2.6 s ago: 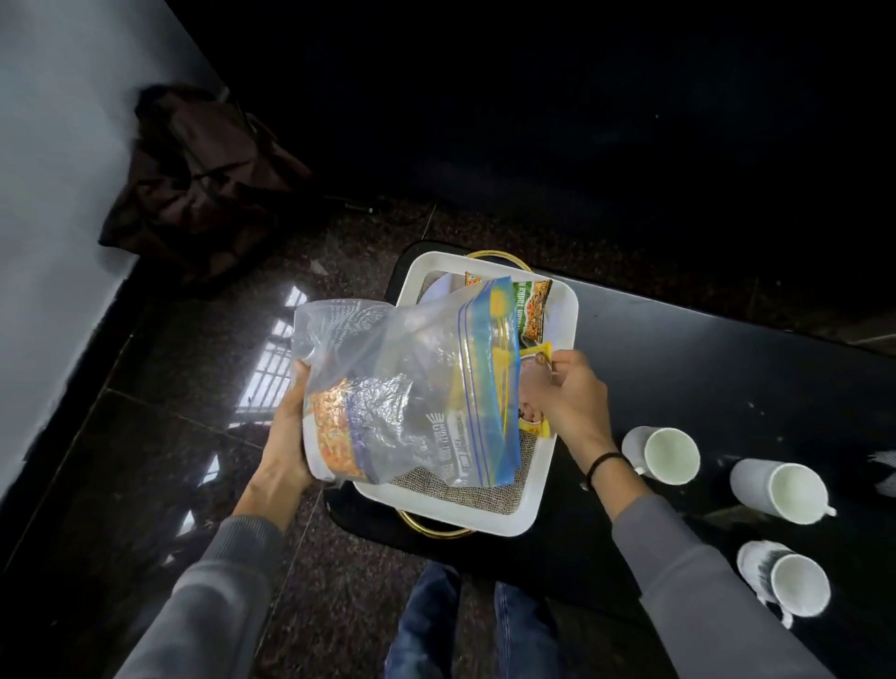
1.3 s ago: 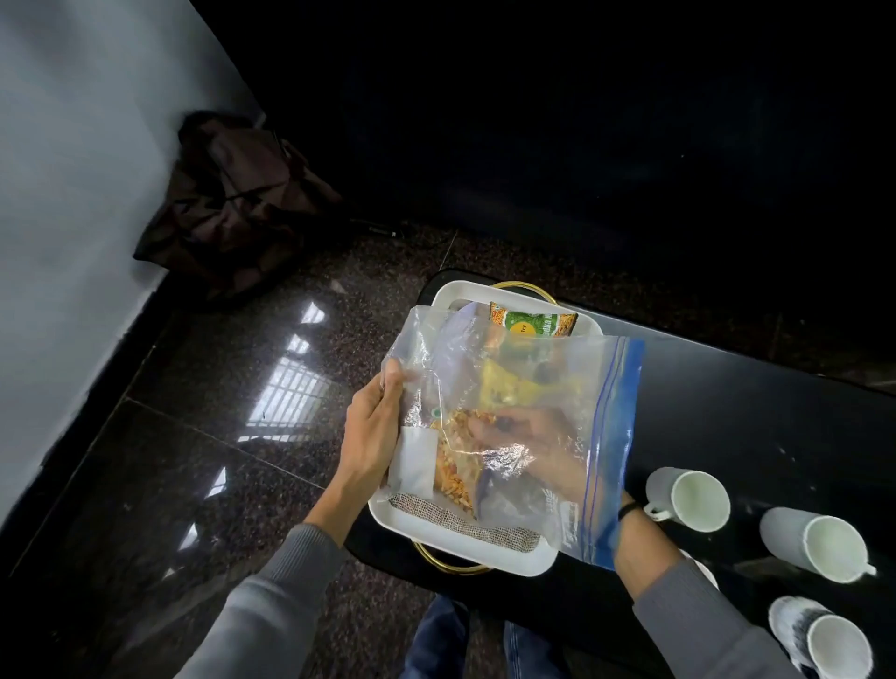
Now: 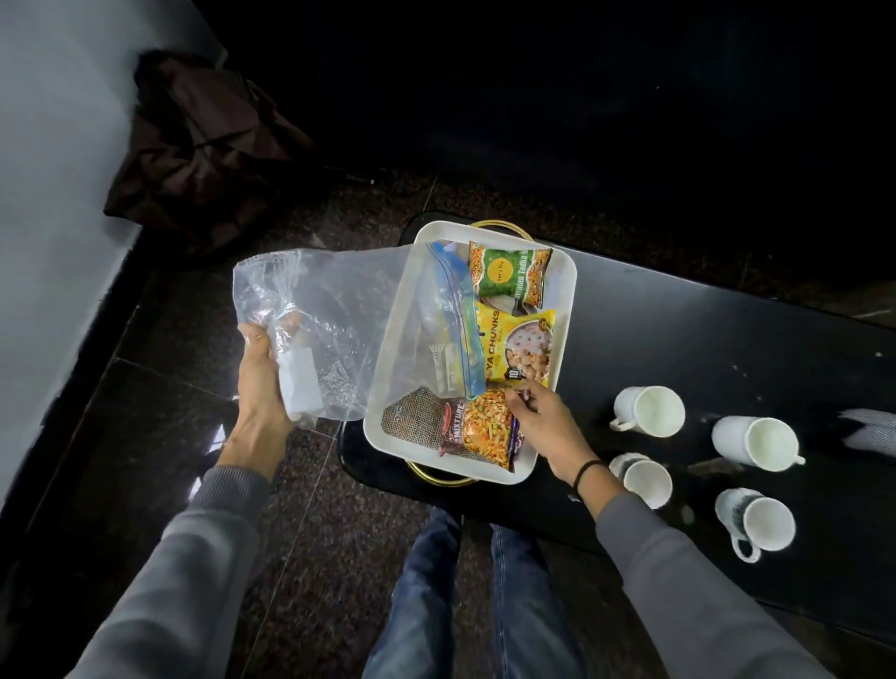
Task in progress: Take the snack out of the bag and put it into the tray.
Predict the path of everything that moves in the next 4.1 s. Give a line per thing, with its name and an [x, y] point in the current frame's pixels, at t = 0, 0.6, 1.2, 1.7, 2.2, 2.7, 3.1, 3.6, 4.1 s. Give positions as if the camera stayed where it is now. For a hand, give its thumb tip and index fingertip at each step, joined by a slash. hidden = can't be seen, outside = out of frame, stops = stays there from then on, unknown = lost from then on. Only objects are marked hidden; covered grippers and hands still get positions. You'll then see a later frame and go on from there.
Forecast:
clear zip bag with blue seal: [360, 333] [409, 327] [533, 330] [799, 416] outside outside outside outside outside
left hand: [249, 319]/[298, 314] [288, 291]/[351, 295] [416, 266]/[424, 252] [821, 295]/[858, 339] outside outside outside outside outside
right hand: [504, 390]/[507, 388] [555, 309]/[514, 332] [635, 342]/[640, 312] [745, 405]/[760, 318] outside outside outside outside outside

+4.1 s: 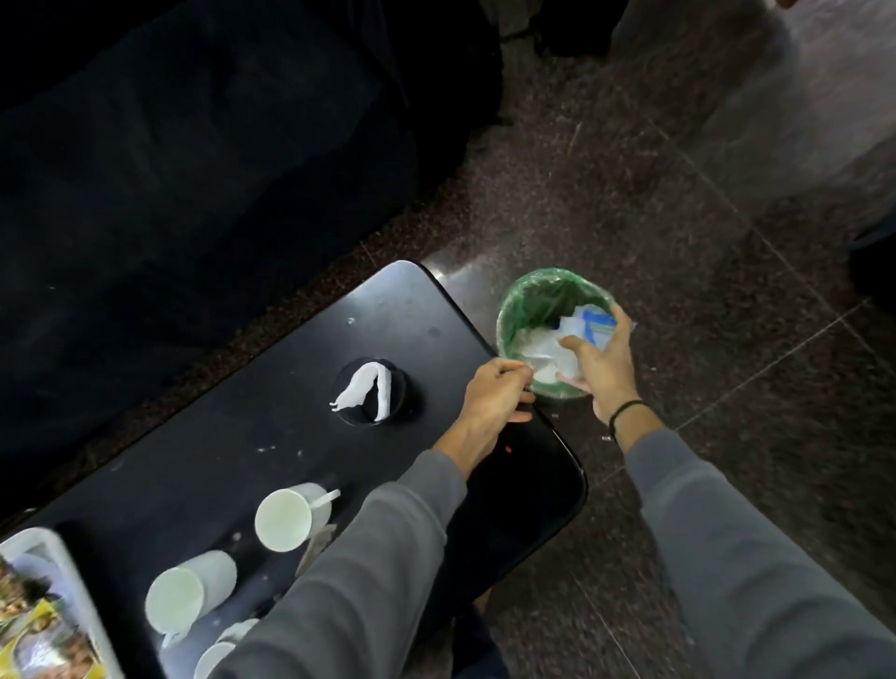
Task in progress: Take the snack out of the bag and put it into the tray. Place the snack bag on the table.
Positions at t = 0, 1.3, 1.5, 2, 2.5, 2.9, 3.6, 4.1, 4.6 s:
yellow soya chunks packet: [45, 650] [45, 650] [45, 650] [45, 650] [44, 665] outside [57, 548] [122, 506] [154, 500]
left hand: [524, 370]/[528, 370] [218, 615]/[242, 606] outside outside outside outside [3, 585]/[48, 584] [90, 553]/[102, 541] [101, 523]/[119, 533]
right hand: [562, 340]/[608, 305] [279, 613]/[268, 617] outside outside outside/[35, 620] outside outside/[21, 568] [91, 537]/[110, 515] [136, 502]/[165, 499]

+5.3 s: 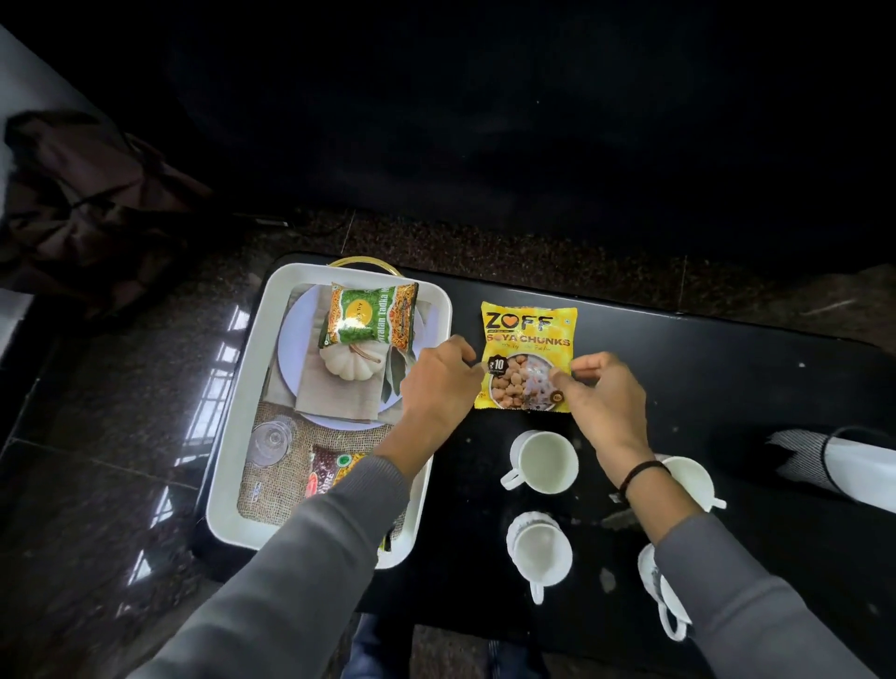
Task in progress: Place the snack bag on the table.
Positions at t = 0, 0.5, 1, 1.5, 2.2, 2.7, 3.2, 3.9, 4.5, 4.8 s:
green snack packet: [370, 316] [370, 316] [359, 332] [434, 330] [611, 360] [625, 365] [620, 367] stops
brown mixture snack packet: [343, 483] [343, 483] [343, 483] [343, 483] [343, 483] [343, 483] [343, 483] [343, 483] [341, 463] [351, 392]
left hand: [479, 358]/[471, 356] [345, 358]/[340, 358] [342, 323]/[340, 324] [414, 356]/[408, 316] [614, 358]/[603, 358] [628, 361]/[600, 350] [617, 355]/[587, 342] [352, 447]/[336, 433] [325, 437]/[323, 436] [319, 378]/[318, 379]
right hand: [553, 368]/[568, 366] [395, 336]/[423, 331] [348, 341]/[376, 313] [406, 377]/[428, 338] [625, 364]/[617, 366] [640, 365]/[638, 365] [639, 367]/[648, 361] [378, 461]/[397, 442] [321, 452]/[362, 412] [352, 392]/[393, 367]

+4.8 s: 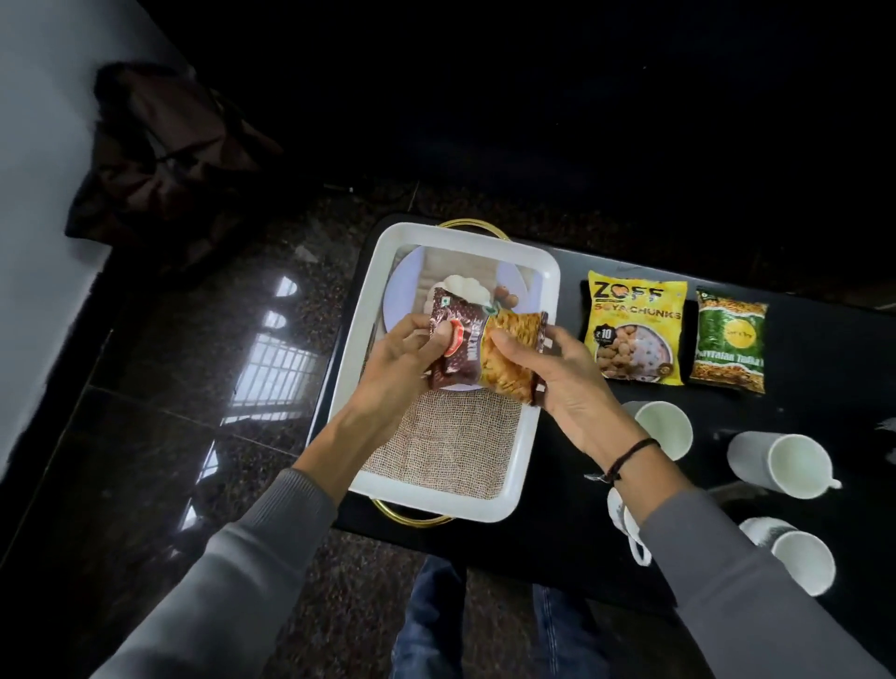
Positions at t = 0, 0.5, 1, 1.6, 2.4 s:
brown mixture snack packet: [486, 347] [604, 332] [801, 324] [879, 350] [829, 357]
left hand: [453, 332]/[448, 334] [581, 350]/[572, 324] [781, 305]/[740, 287] [886, 351]/[850, 315] [822, 365]/[785, 333]
right hand: [493, 346]/[512, 328] [598, 355]/[607, 324] [830, 363]/[796, 341] [887, 350]/[865, 359] [859, 373]/[866, 367]

